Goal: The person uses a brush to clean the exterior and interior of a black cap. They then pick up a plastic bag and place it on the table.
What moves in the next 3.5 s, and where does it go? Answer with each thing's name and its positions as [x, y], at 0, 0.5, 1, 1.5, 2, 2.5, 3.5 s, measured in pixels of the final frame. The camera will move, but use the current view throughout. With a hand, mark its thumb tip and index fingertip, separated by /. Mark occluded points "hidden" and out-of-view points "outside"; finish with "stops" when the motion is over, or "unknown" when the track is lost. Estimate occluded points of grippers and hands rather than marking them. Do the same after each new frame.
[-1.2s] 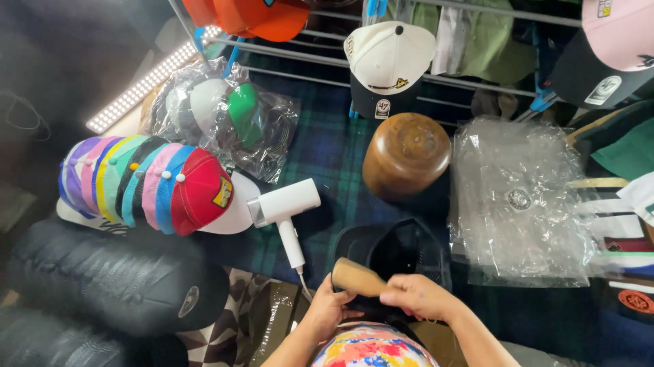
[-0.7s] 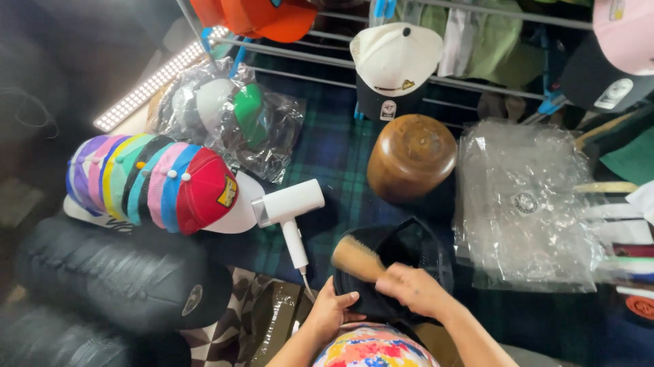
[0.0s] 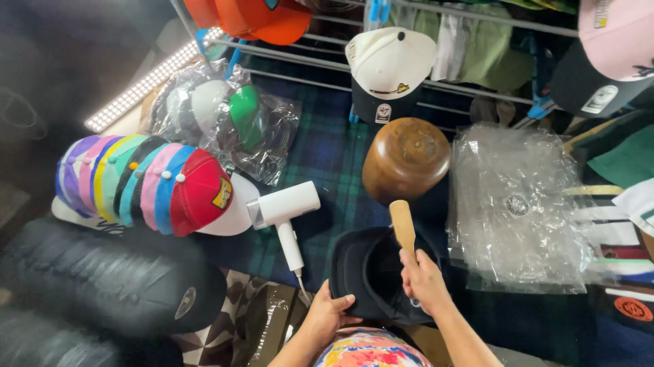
wooden brush: [404, 230] [398, 235] [372, 244] [362, 266] [360, 269] [361, 279] [361, 257]
left hand: [353, 297]/[347, 282] [353, 294]/[348, 278] [355, 297]/[334, 280] [352, 296]/[345, 281] [351, 291]/[344, 276] [353, 293]/[345, 273] [355, 294]/[349, 280]
right hand: [402, 252]/[405, 267] [399, 256]/[400, 272] [381, 265]/[383, 277] [374, 285]/[385, 293] [373, 287]/[387, 296] [375, 295]/[392, 299] [372, 282]/[383, 288]

